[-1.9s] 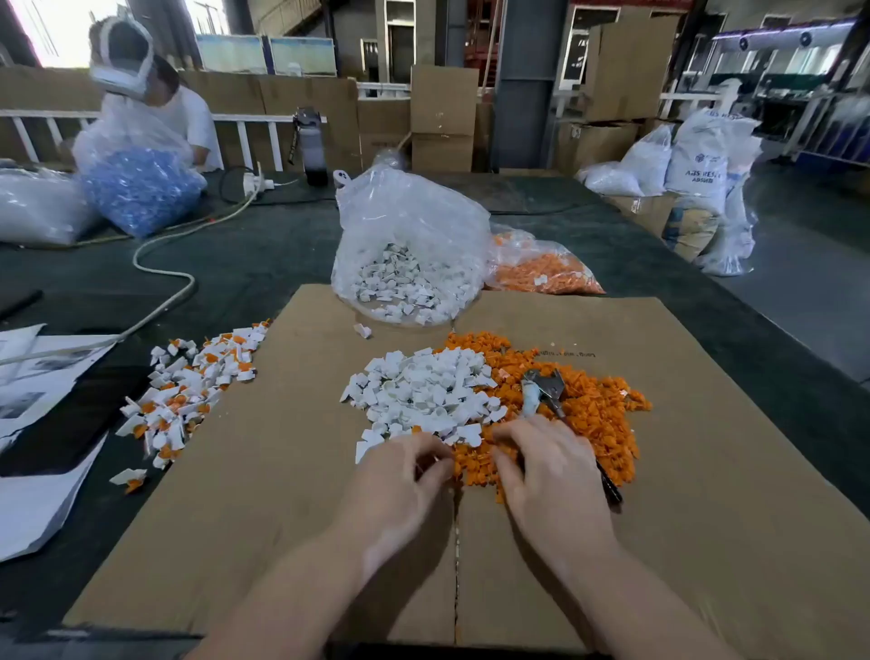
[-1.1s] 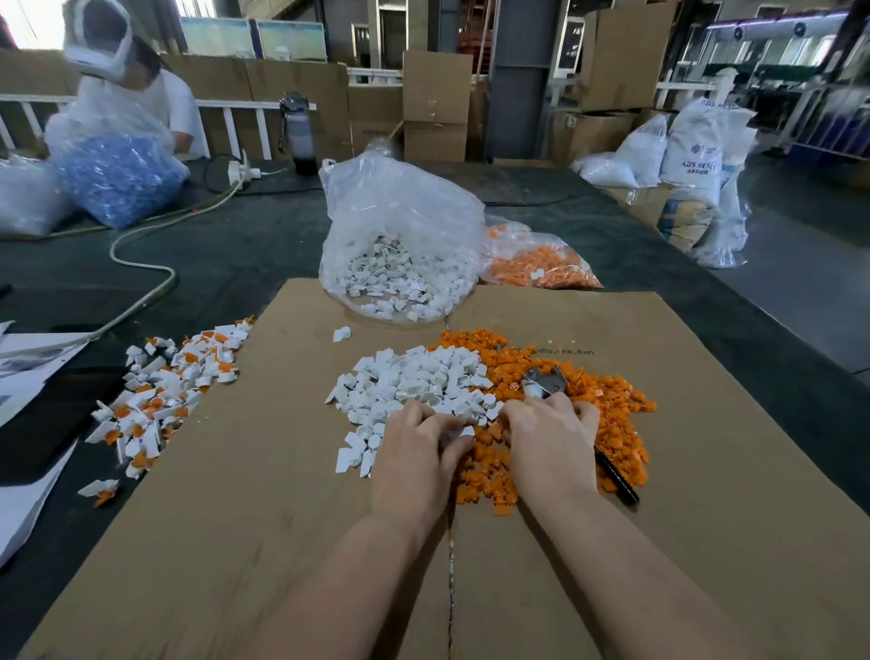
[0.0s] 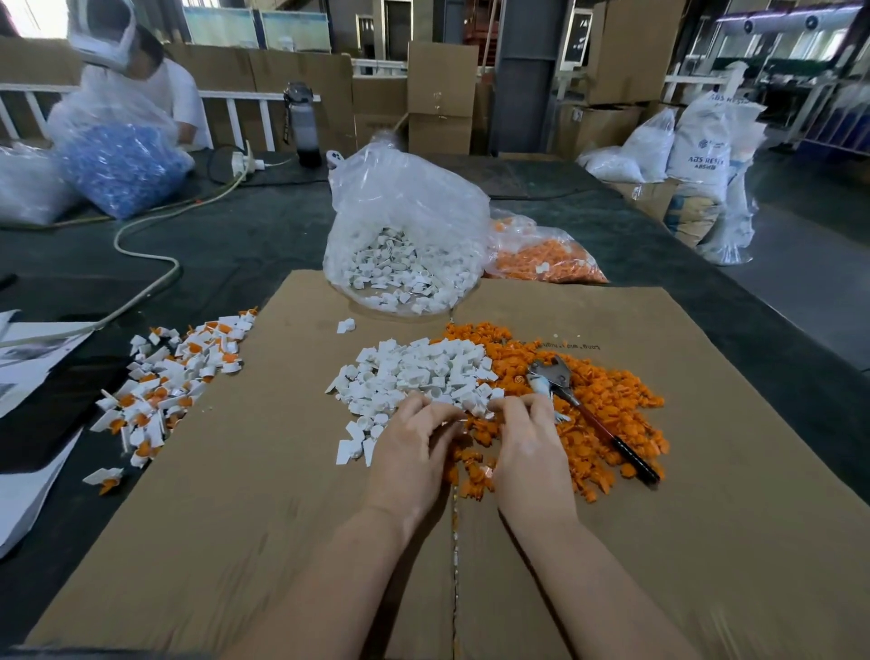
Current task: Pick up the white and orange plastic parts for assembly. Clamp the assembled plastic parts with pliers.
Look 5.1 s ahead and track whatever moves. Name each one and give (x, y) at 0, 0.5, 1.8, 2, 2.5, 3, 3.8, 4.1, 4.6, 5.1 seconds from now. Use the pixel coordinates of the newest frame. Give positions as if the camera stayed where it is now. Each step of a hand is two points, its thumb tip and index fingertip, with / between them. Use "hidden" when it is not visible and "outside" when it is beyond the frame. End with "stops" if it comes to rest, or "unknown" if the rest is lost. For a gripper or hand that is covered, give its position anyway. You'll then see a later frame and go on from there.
small white plastic part: (455, 420) (464, 429) (452, 413) (454, 414) (460, 424) (460, 427) (450, 420) (450, 418) (450, 409) (448, 391)
small orange plastic part: hidden hidden (468, 421) (466, 426) (469, 433) (470, 434) (459, 427) (459, 426) (463, 414) (466, 397)
left hand: (457, 412)/(465, 408) (453, 417)/(461, 409) (444, 414)/(449, 416) (449, 417)/(454, 418) (457, 421)/(464, 414) (461, 422)/(463, 420) (449, 420)/(463, 408) (453, 416)/(462, 408) (457, 405)/(461, 399) (462, 386)/(462, 382)
right hand: (512, 449)/(491, 409) (482, 425)/(475, 415) (469, 432)/(479, 439) (468, 438)/(477, 446) (474, 442)/(482, 453) (475, 446)/(484, 459) (457, 436)/(460, 419) (458, 438)/(463, 418) (544, 415)/(589, 415) (556, 396)/(588, 403)

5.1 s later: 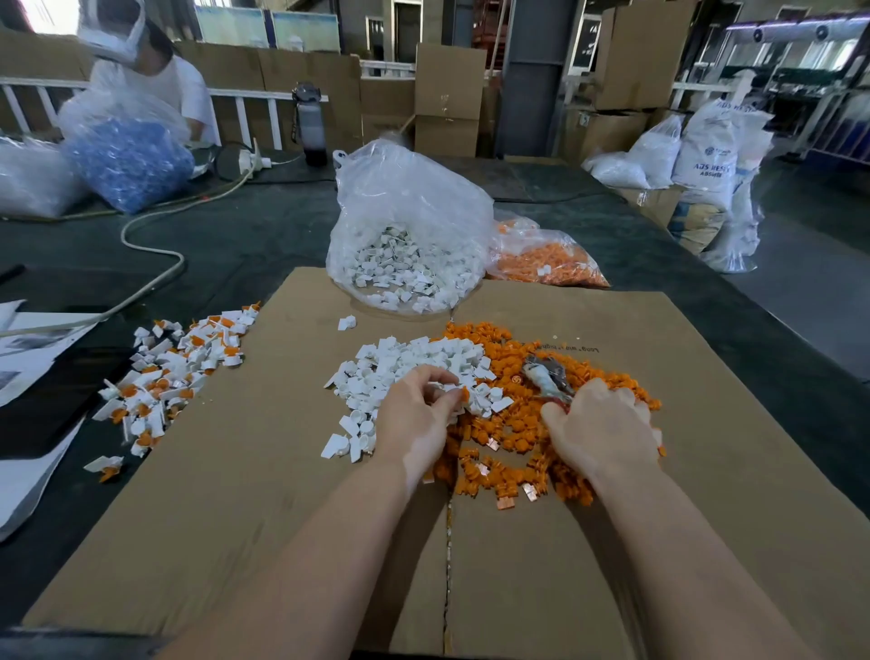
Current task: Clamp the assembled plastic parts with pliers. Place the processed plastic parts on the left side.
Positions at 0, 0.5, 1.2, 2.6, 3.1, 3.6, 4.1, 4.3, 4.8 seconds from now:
pliers with red and black handles: (564, 397) (501, 406) (488, 411) (556, 407) stops
small white plastic part: (446, 388) (428, 366) (423, 368) (470, 403) (311, 371) (304, 381) (297, 391) stops
small orange plastic part: (464, 395) (446, 369) (436, 372) (469, 415) (312, 384) (303, 392) (293, 401) stops
small white plastic part: hidden hidden hidden hidden hidden hidden hidden (395, 435) (456, 417)
left hand: (460, 384)/(460, 379) (441, 365)/(441, 359) (426, 370)/(427, 363) (469, 401)/(478, 397) (302, 364)/(310, 354) (368, 399)/(375, 396) (413, 443)/(410, 426) (415, 437)/(401, 415) (463, 417)/(473, 412)
right hand: (553, 396)/(585, 404) (501, 419)/(519, 435) (480, 432)/(490, 437) (477, 419)/(473, 411) (479, 439)/(479, 437) (427, 455)/(424, 437) (465, 437)/(469, 429) (478, 435)/(481, 424) (489, 426)/(495, 416)

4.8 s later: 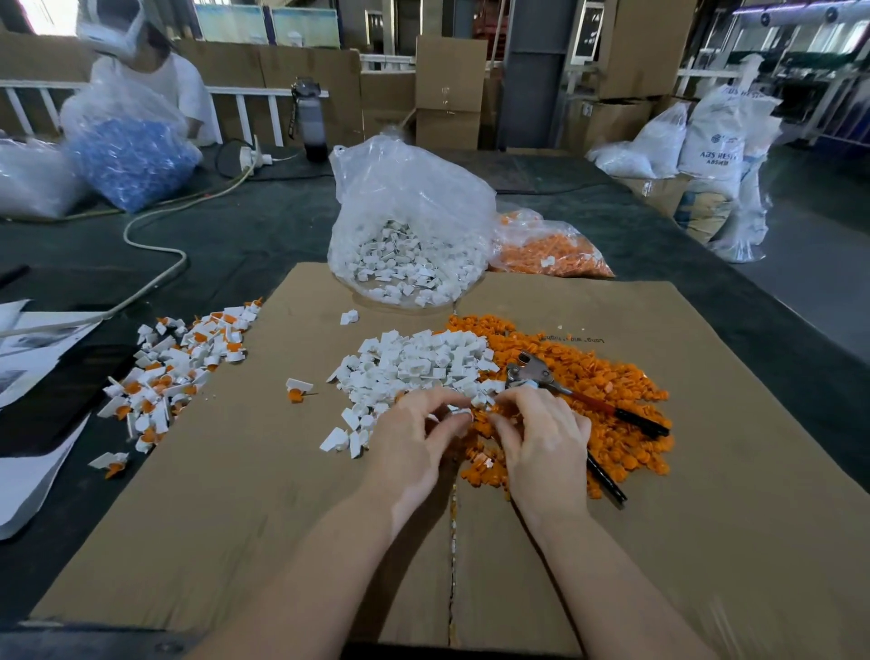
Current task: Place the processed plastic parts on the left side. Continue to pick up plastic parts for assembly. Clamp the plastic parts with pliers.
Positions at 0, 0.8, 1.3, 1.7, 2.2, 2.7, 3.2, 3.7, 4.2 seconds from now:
pliers with red and black handles: (560, 397) (560, 397) (560, 397) (560, 397) (560, 397) (560, 397) (560, 399) (510, 390) (507, 401)
small white plastic part: (459, 410) (459, 407) (465, 408) (474, 414) (460, 407) (462, 402) (460, 382) (437, 355) (437, 358)
small orange plastic part: hidden (478, 411) (477, 415) (484, 418) (472, 413) (475, 410) (477, 388) (456, 353) (450, 359)
left hand: (467, 409)/(476, 404) (462, 408)/(468, 395) (467, 404)/(470, 411) (475, 415)/(479, 420) (462, 410)/(476, 396) (471, 402)/(475, 393) (472, 376)/(473, 372) (451, 352)/(451, 347) (446, 362)/(445, 355)
right hand: (493, 419)/(499, 408) (488, 416)/(493, 421) (484, 424)/(496, 437) (484, 428)/(497, 446) (475, 426)/(472, 403) (478, 424)/(483, 395) (549, 407)/(581, 391) (492, 386)/(520, 422) (481, 400)/(513, 425)

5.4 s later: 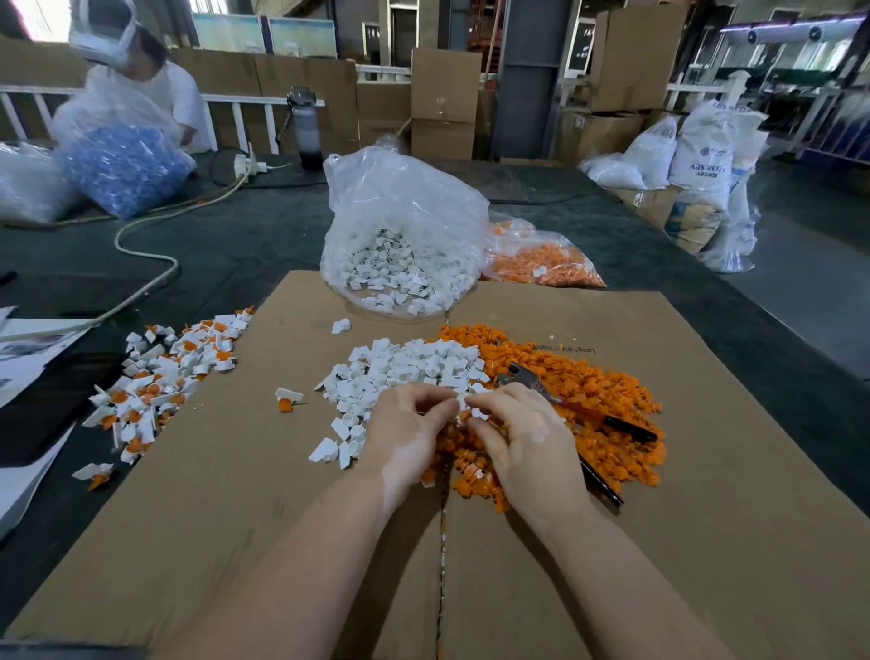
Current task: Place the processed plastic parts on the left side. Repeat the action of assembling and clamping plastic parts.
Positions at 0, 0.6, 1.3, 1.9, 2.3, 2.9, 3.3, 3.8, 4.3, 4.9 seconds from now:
small white plastic part: (464, 401) (362, 399) (252, 396) stops
small orange plastic part: (464, 414) (360, 410) (249, 406) stops
small white plastic part: hidden hidden (443, 457) (451, 467) (467, 418) (463, 415) (466, 420) stops
left hand: (455, 392)/(465, 393) (298, 383)/(301, 378) (445, 446)/(440, 442) (465, 472)/(471, 457) (472, 415)/(470, 419) (462, 413)/(465, 398) (468, 421)/(471, 414) (466, 425)/(469, 421) (468, 428)/(474, 427) (463, 428)/(475, 411)
right hand: (472, 419)/(469, 403) (477, 435)/(465, 428) (444, 438)/(448, 426) (486, 434)/(492, 416) (485, 434)/(490, 420) (488, 424)/(489, 424) (486, 424)/(485, 426) (481, 430)/(492, 439) (477, 436)/(487, 446) (476, 437)/(473, 415)

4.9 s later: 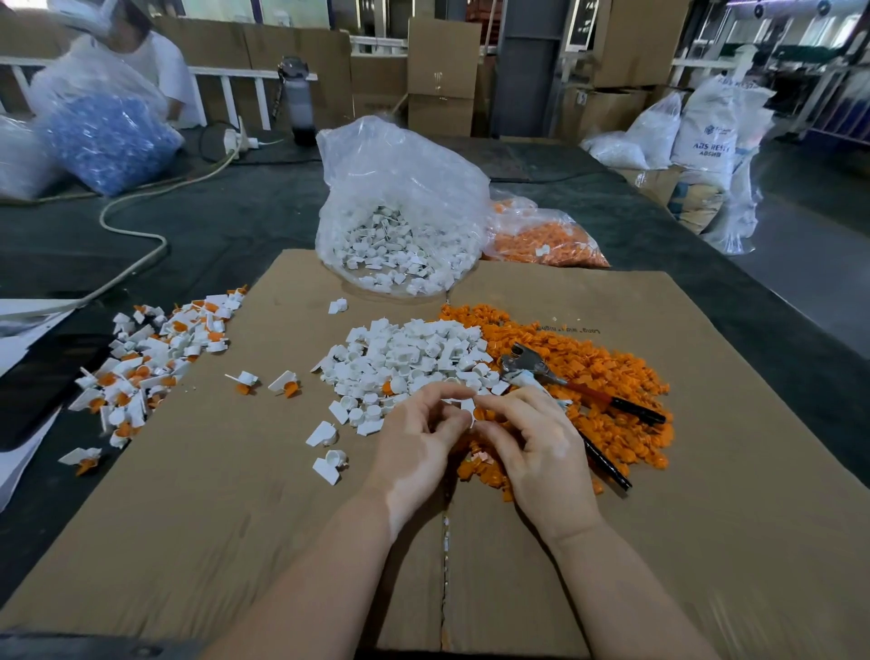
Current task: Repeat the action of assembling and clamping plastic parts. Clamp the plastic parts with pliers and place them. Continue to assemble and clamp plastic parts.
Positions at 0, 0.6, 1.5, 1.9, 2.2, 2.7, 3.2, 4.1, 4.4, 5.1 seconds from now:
pliers with red and black handles: (561, 391) (561, 391) (509, 382) (501, 384) (506, 393) (558, 386) stops
small white plastic part: (465, 406) (463, 402) (437, 349) (430, 344) (433, 350) (452, 364) (475, 381) (286, 375) (228, 373) (228, 373)
small orange plastic part: (474, 415) (477, 412) (451, 350) (443, 347) (446, 349) (461, 372) (475, 399) (294, 384) (239, 379) (239, 379)
small white plastic part: hidden hidden hidden hidden hidden hidden hidden (336, 457) (337, 459) (430, 409)
small orange plastic part: hidden hidden hidden hidden hidden hidden hidden hidden (464, 470) (442, 454)
left hand: (467, 410)/(479, 393) (476, 407)/(482, 397) (445, 351)/(447, 346) (434, 347)/(436, 341) (438, 354)/(437, 345) (446, 367)/(458, 348) (476, 378)/(481, 389) (303, 357)/(306, 359) (347, 477)/(336, 458) (440, 408)/(431, 401)
right hand: (480, 420)/(477, 397) (475, 421)/(478, 393) (491, 384)/(513, 418) (483, 391)/(493, 416) (482, 391)/(505, 416) (529, 382)/(571, 377) (480, 397)/(476, 386) (474, 430)/(466, 420) (448, 458)/(439, 432) (435, 445)/(431, 432)

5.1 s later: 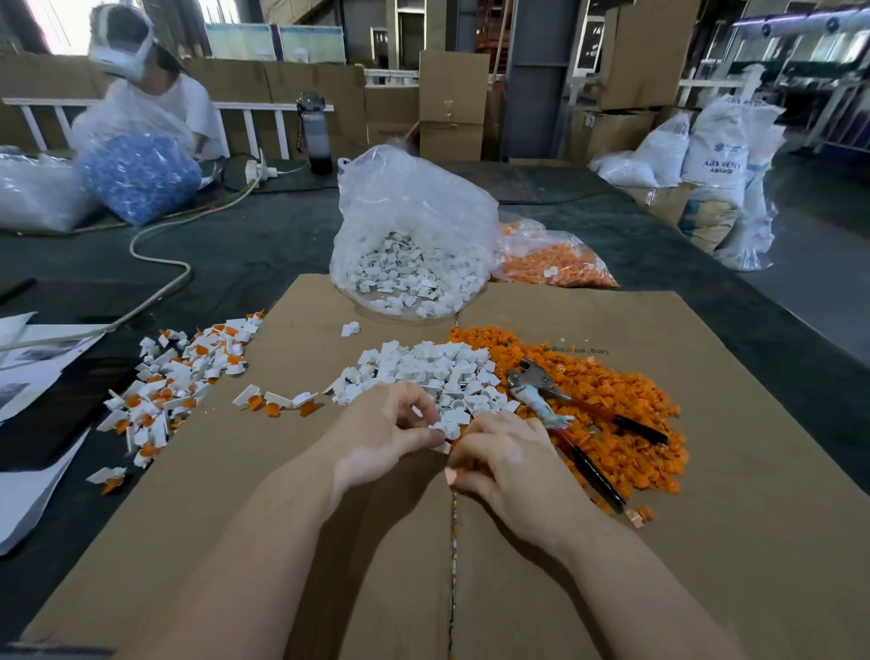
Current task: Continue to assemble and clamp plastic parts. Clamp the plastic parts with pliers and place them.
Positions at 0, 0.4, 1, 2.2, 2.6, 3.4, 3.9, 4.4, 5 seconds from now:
pliers with red and black handles: (560, 408) (560, 408) (560, 408) (560, 408) (560, 408) (561, 410) (522, 398) (507, 403) (523, 413)
small white plastic part: (439, 430) (473, 425) (470, 432) (461, 422) (468, 428) (464, 416) (450, 374) (437, 365) (443, 378)
small orange plastic part: (450, 475) (494, 431) (487, 432) (479, 434) (479, 438) (478, 425) (462, 376) (448, 368) (450, 378)
left hand: (447, 430)/(439, 423) (484, 424)/(488, 411) (472, 428)/(473, 422) (466, 436)/(474, 412) (470, 436)/(479, 418) (472, 422)/(471, 408) (458, 376)/(455, 368) (439, 368)/(436, 362) (445, 380)/(442, 373)
right hand: (443, 466)/(439, 454) (499, 435)/(489, 416) (497, 434)/(496, 431) (474, 448)/(486, 428) (481, 443)/(479, 422) (552, 432)/(580, 406) (506, 398)/(519, 421) (494, 409)/(511, 435) (494, 411)/(521, 416)

